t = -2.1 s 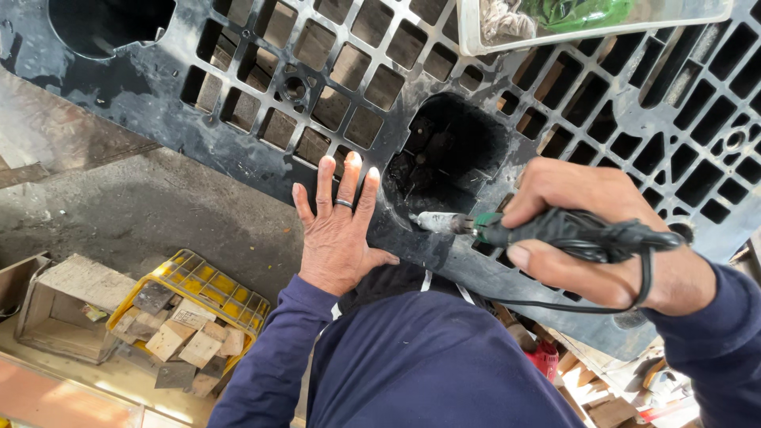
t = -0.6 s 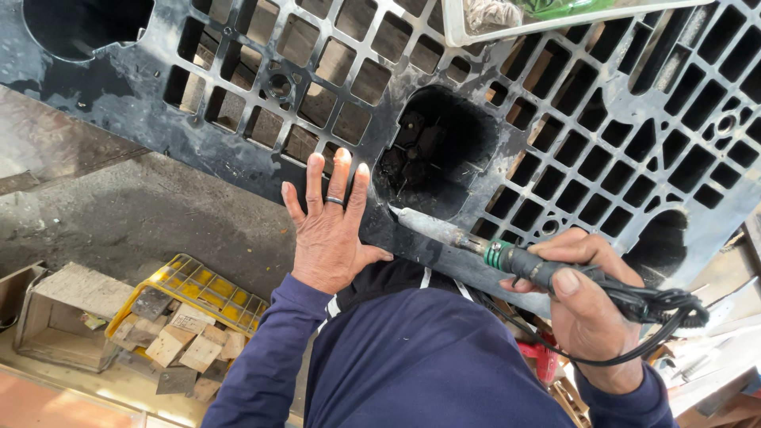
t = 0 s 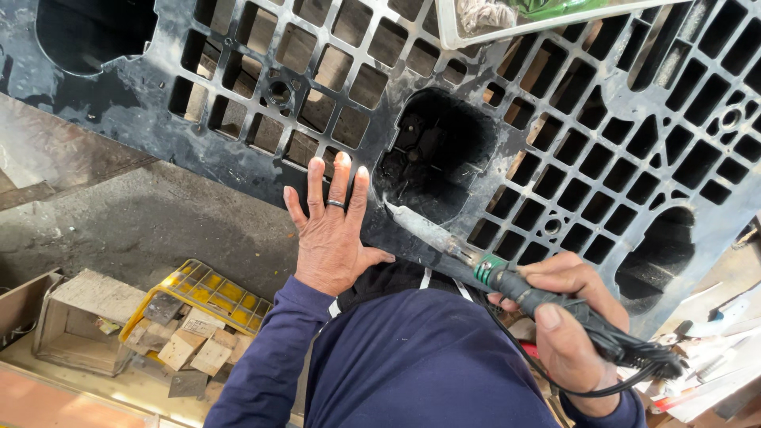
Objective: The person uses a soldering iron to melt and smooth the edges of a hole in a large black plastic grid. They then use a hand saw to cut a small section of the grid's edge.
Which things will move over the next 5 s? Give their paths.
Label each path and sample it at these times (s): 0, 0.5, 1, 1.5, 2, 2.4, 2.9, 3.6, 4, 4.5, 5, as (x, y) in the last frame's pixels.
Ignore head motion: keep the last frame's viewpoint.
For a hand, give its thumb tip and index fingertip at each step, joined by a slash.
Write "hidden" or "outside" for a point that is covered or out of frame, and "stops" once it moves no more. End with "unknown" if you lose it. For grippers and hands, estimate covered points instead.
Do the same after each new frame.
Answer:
soldering iron with green collar: (505, 281) (500, 286) (515, 240) (650, 275) (594, 291) (557, 223) (556, 195) (541, 245) (524, 271) (518, 287) (529, 279)
left hand: (393, 261)/(362, 169) (394, 262)/(362, 169) (392, 260)/(364, 168) (379, 235)/(384, 209) (421, 141)/(410, 141) (376, 66)/outside (401, 43)/outside (395, 43)/outside (403, 38)/outside (407, 32)/outside (422, 47)/outside
right hand: (548, 306)/(534, 282) (531, 314)/(524, 292) (509, 255)/(515, 235) (650, 331)/(650, 303) (649, 341)/(642, 306) (562, 255)/(555, 225) (567, 227)/(547, 207) (583, 264)/(567, 247) (572, 305)/(555, 282) (566, 319)/(549, 299) (567, 321)/(556, 286)

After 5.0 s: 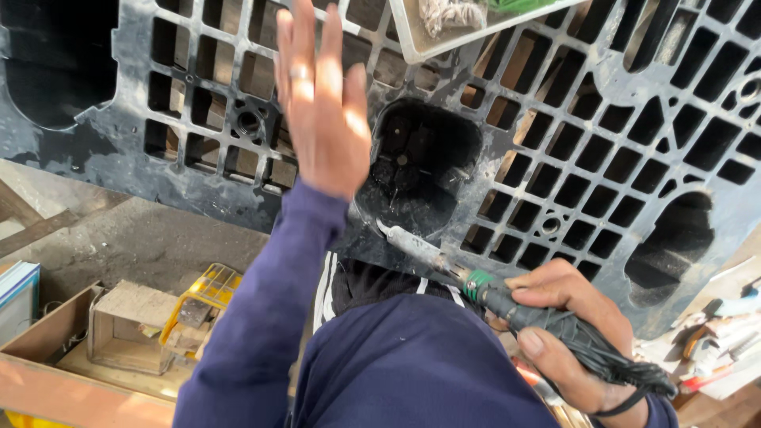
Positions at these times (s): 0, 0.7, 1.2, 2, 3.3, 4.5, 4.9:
soldering iron with green collar: (493, 297) (501, 307) (490, 273) (479, 309) (460, 307) (490, 333) (504, 338)
left hand: (361, 70)/(337, 19) (539, 395)/(542, 379) (507, 357)/(497, 304) (377, 104)/(357, 59) (371, 101)/(352, 54) (353, 254)/(373, 208) (376, 270)/(401, 215)
right hand: (530, 341)/(522, 303) (519, 386)/(556, 339) (478, 305)/(483, 268) (501, 353)/(496, 297) (475, 352)/(474, 294) (476, 375)/(504, 334) (497, 386)/(523, 337)

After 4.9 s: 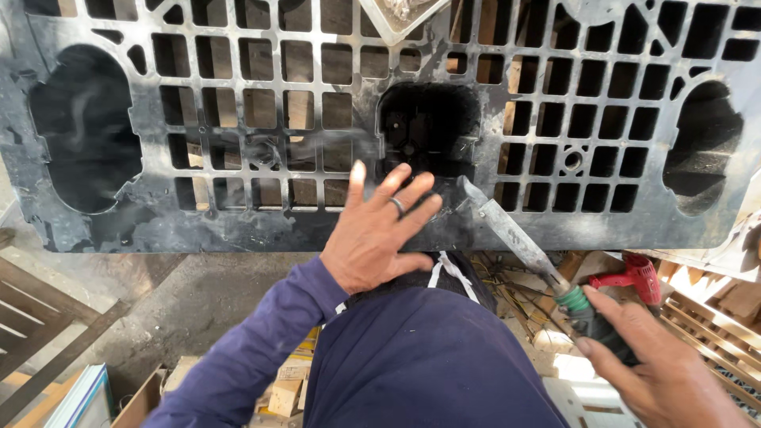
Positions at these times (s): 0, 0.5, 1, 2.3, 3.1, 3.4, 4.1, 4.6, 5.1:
soldering iron with green collar: (568, 297) (563, 265) (555, 280) (543, 284) (555, 257) (518, 251) (363, 231) (341, 233) (354, 231)
large black plastic grid pallet: (392, 119) (392, 119) (392, 119) (392, 119) (392, 119) (392, 119) (392, 119) (277, 10) outside
left hand: (424, 262)/(432, 203) (391, 125)/(371, 82) (389, 122)/(371, 82) (379, 233)/(371, 204) (458, 274)/(415, 221) (451, 272)/(398, 231) (28, 226)/outside (66, 130)/(73, 116) (107, 147)/(100, 114)
right hand: (578, 345)/(586, 291) (613, 321)/(588, 255) (595, 336)/(575, 273) (569, 334)/(553, 277) (572, 300)/(575, 254) (526, 304)/(504, 254) (344, 258)/(347, 238) (305, 245)/(322, 233) (313, 245)/(329, 232)

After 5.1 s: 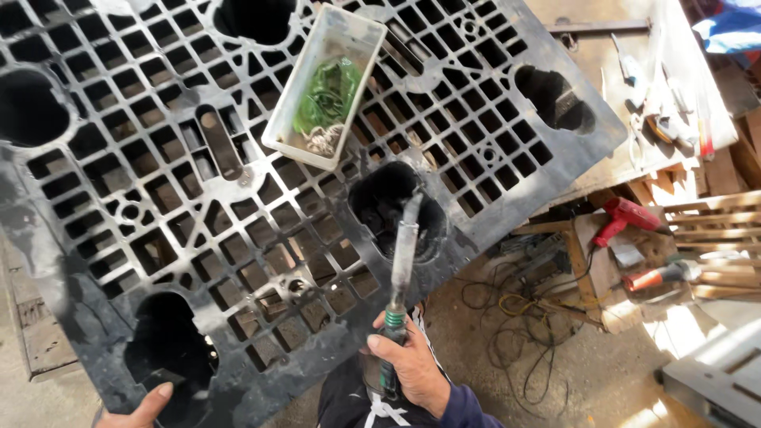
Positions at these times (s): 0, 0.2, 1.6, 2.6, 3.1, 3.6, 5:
soldering iron with green collar: (396, 311) (411, 308) (333, 382) hidden hidden hidden (492, 332)
large black plastic grid pallet: (256, 166) (271, 166) (268, 219) (287, 177) (287, 169) (352, 176) (367, 191)
left hand: (172, 385)/(158, 362) (187, 383)/(166, 361) (190, 376)/(146, 365) (54, 188)/(70, 186) (40, 210)/(63, 204) (126, 252)/(143, 238) (326, 322)/(342, 317)
right hand: (374, 342)/(379, 326) (389, 334)/(394, 319) (314, 411)/(322, 390) unknown

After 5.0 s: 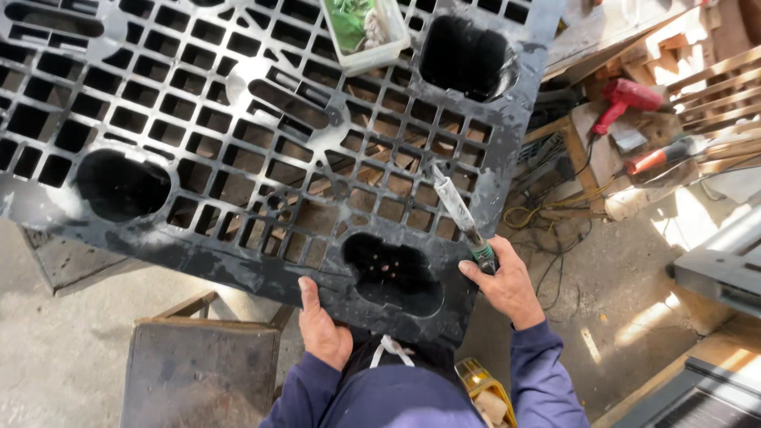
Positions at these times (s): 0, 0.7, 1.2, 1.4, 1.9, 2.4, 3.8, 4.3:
soldering iron with green collar: (476, 244) (489, 201) (482, 172) (474, 165) (470, 146) (483, 141) (511, 253) (471, 313)
large black plastic grid pallet: (285, 137) (279, 123) (272, 118) (278, 115) (261, 94) (279, 116) (276, 105) (276, 105)
left hand: (302, 279)/(323, 268) (306, 271)/(323, 258) (304, 267)/(315, 259) (299, 260)/(312, 251) (301, 244)/(305, 245) (305, 225)/(314, 214) (317, 356)/(294, 349) (319, 374)/(302, 370)
right hand: (462, 264)/(477, 247) (477, 215)/(485, 201) (471, 195)/(480, 183) (465, 187)/(474, 176) (460, 173)/(466, 162) (469, 175)/(478, 169) (485, 270)/(494, 265) (450, 331)/(459, 328)

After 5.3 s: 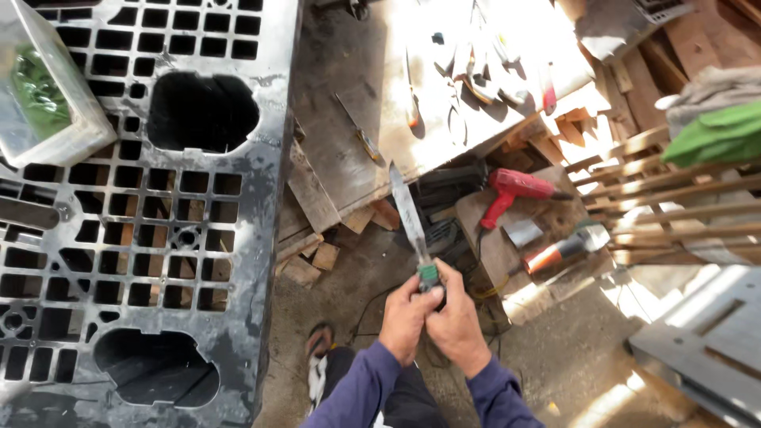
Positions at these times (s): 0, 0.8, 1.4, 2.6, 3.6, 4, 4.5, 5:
soldering iron with green collar: (426, 264) (396, 55) (410, 73) hidden hidden hidden (626, 166) hidden
small black plastic strip: hidden hidden hidden hidden (497, 274) (534, 301) (493, 368) (399, 328)
left hand: (436, 292)/(439, 276) (406, 91)/(384, 90) (416, 104)/(377, 95) (492, 277)/(490, 271) (498, 260)/(496, 265) (537, 285)/(543, 298) (497, 380)/(491, 365) (386, 342)/(381, 333)
right hand: (422, 299)/(437, 259) (429, 206)/(437, 186) (452, 207)/(453, 191) (534, 261)/(529, 256) (543, 277)/(532, 270) (550, 290)/(544, 274) (508, 347)/(504, 339) (417, 324)/(416, 318)

